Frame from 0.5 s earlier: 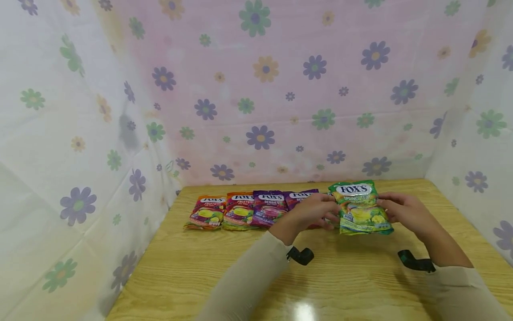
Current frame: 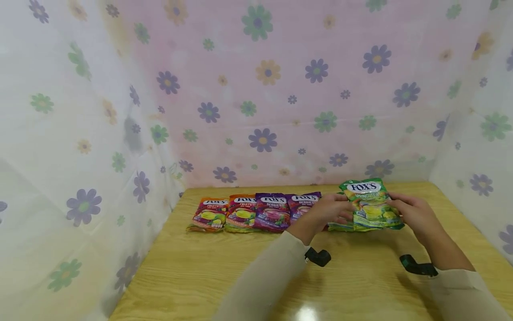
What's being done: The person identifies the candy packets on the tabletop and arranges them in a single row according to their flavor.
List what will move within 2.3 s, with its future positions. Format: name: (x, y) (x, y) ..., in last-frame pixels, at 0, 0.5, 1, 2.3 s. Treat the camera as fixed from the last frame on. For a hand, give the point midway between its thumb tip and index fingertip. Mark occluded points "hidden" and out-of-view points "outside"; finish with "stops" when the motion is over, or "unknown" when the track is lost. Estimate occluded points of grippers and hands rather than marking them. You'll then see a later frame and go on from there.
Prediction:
green Fox's candy packet: (371, 205) (375, 203) (376, 205) (381, 211)
right hand: (381, 194) (385, 193) (385, 196) (393, 204)

